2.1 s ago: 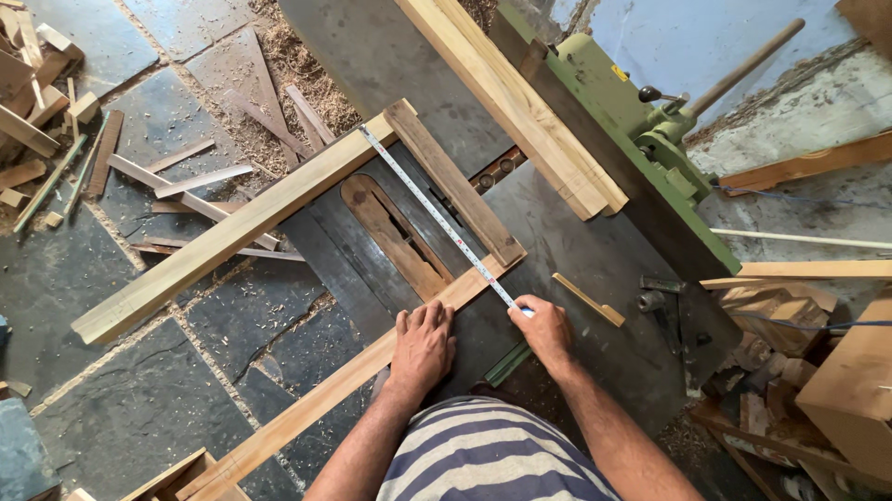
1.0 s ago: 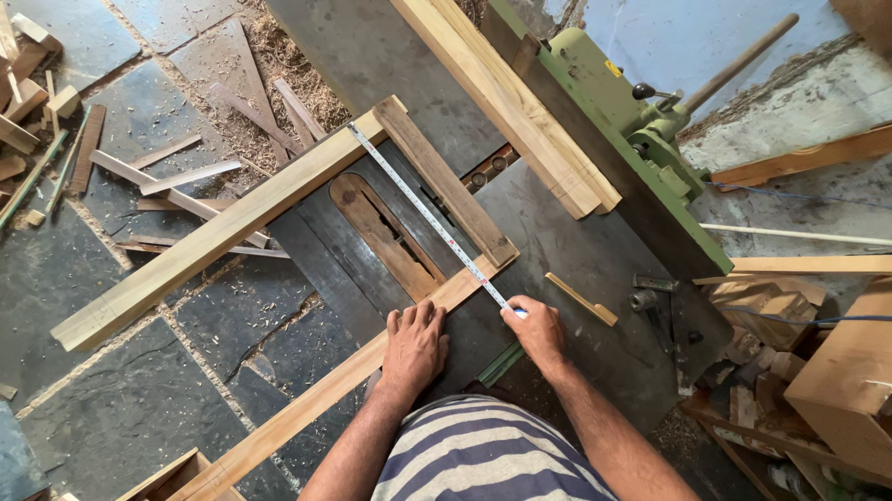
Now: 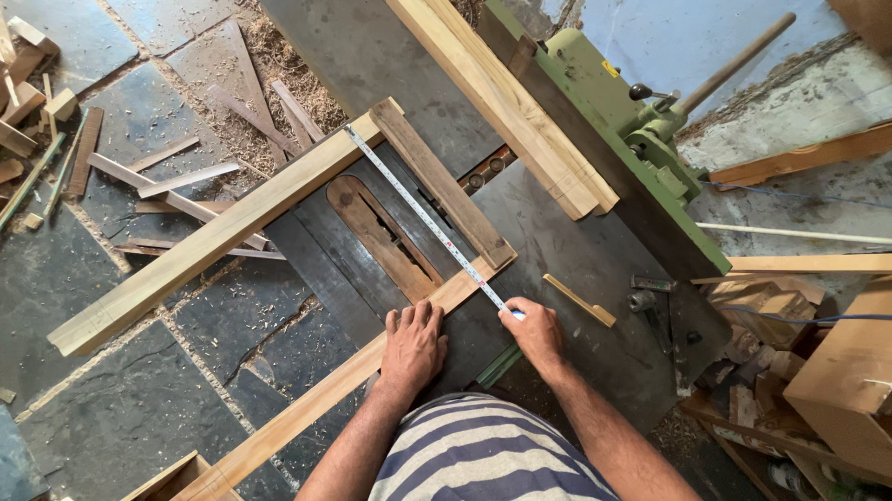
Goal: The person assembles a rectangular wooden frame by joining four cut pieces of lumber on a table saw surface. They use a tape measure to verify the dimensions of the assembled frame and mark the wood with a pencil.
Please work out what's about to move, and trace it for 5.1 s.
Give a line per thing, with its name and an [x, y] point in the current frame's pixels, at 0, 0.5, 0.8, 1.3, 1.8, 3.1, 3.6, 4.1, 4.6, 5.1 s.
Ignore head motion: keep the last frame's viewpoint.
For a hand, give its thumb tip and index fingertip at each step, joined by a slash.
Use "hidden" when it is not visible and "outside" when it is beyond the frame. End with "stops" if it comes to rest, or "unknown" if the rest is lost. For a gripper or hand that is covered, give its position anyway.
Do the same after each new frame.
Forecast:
blue tape measure: [517, 315] [517, 315] [517, 316] [517, 315] [517, 315] [518, 314] [515, 313] [507, 301] stops
right hand: [501, 311]/[505, 308] [500, 311]/[505, 308] [501, 311]/[505, 308] [501, 311]/[505, 308] [501, 310]/[505, 307] [500, 311]/[506, 308] [499, 310]/[504, 307] [492, 299]/[497, 296] stops

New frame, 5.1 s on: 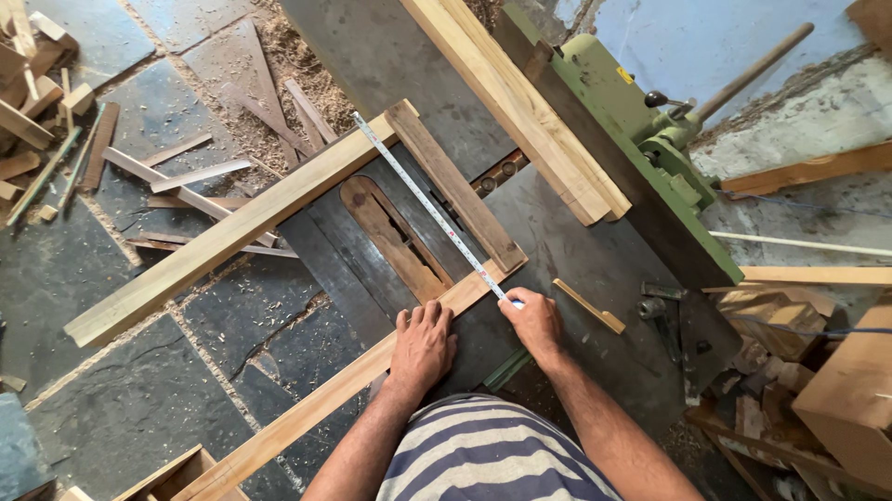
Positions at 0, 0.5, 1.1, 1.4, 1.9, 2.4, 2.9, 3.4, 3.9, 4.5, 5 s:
blue tape measure: [517, 303] [518, 303] [518, 302] [519, 303] [519, 304] [526, 308] [532, 313] [532, 313] [532, 311] [529, 310] [580, 338]
right hand: [501, 300]/[506, 298] [502, 300]/[507, 297] [502, 299]/[508, 297] [503, 299]/[509, 298] [503, 299]/[509, 297] [510, 305]/[515, 302] [516, 309]/[522, 307] [517, 308]/[521, 306] [517, 307]/[521, 305] [513, 305]/[519, 300] [563, 333]/[574, 320]

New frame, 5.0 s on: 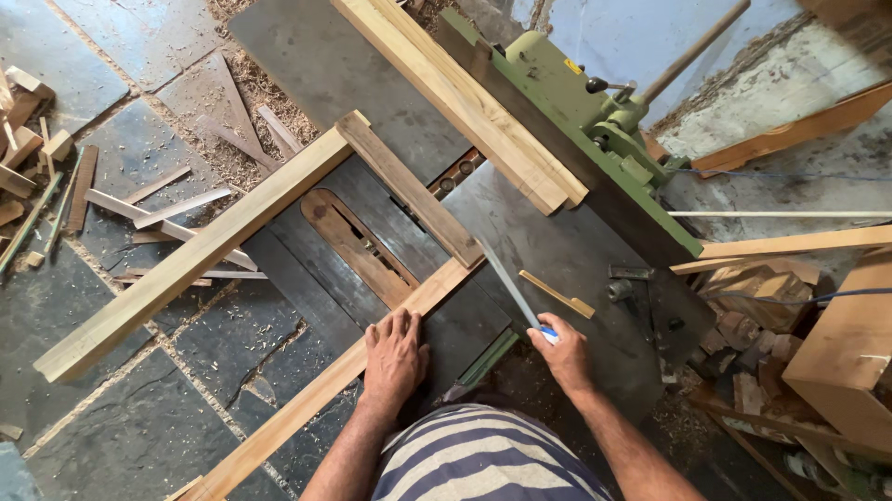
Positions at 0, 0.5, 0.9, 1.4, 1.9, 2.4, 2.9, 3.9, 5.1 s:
long pale yellowish lumber piece: [202, 246] [202, 246] [202, 246] [202, 246] [202, 246] [202, 246] [202, 246] [202, 246] [237, 254]
left hand: [425, 348]/[413, 312] [424, 351]/[410, 315] [425, 352]/[414, 317] [420, 345]/[416, 314] [415, 344]/[411, 312] [415, 343]/[411, 315] [414, 343]/[410, 316] [349, 330]/[346, 304] [51, 390]/[71, 383]
right hand: [530, 331]/[540, 316] [534, 340]/[536, 316] [535, 412]/[533, 405] [490, 417]/[481, 422] outside [508, 481]/[505, 485] [508, 471]/[507, 473] [549, 474]/[549, 471] [442, 406]/[447, 366]

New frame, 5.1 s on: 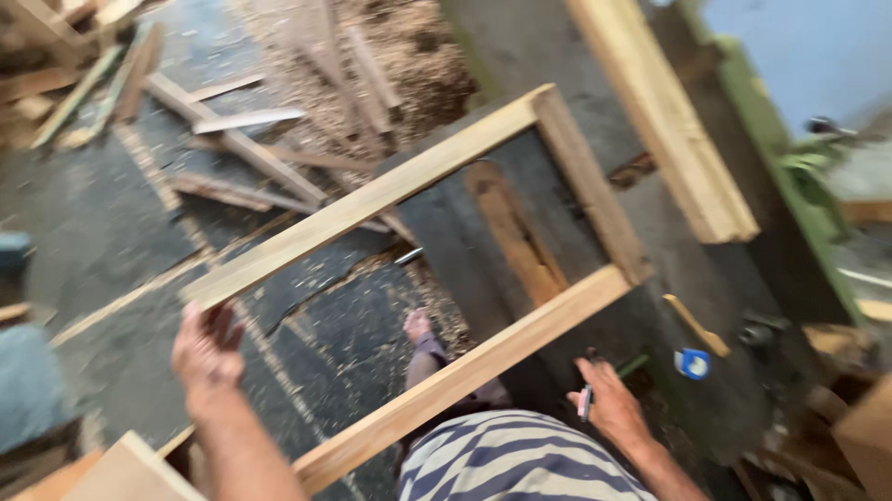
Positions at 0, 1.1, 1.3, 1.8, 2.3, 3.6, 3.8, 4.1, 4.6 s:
black pen: [587, 388] [589, 387] [590, 387] [589, 386] [589, 385] [546, 399] [502, 457] [536, 457] [605, 414]
long pale yellowish lumber piece: [369, 199] [350, 209] [351, 207] [349, 207] [345, 209] [346, 200] stops
left hand: [188, 307]/[201, 303] [186, 317]/[200, 311] [185, 316]/[199, 308] [185, 313]/[197, 308] [184, 315]/[197, 307] [487, 300]/[500, 310] [669, 412]/[663, 459] [689, 431]/[659, 480] [706, 464]/[650, 482]
right hand: [571, 398]/[580, 361] [573, 398]/[580, 358] [575, 398]/[581, 358] [575, 398]/[582, 359] [573, 396]/[582, 359] [560, 436]/[543, 404] [515, 458]/[493, 430] [554, 499]/[530, 467] outside/[532, 477]

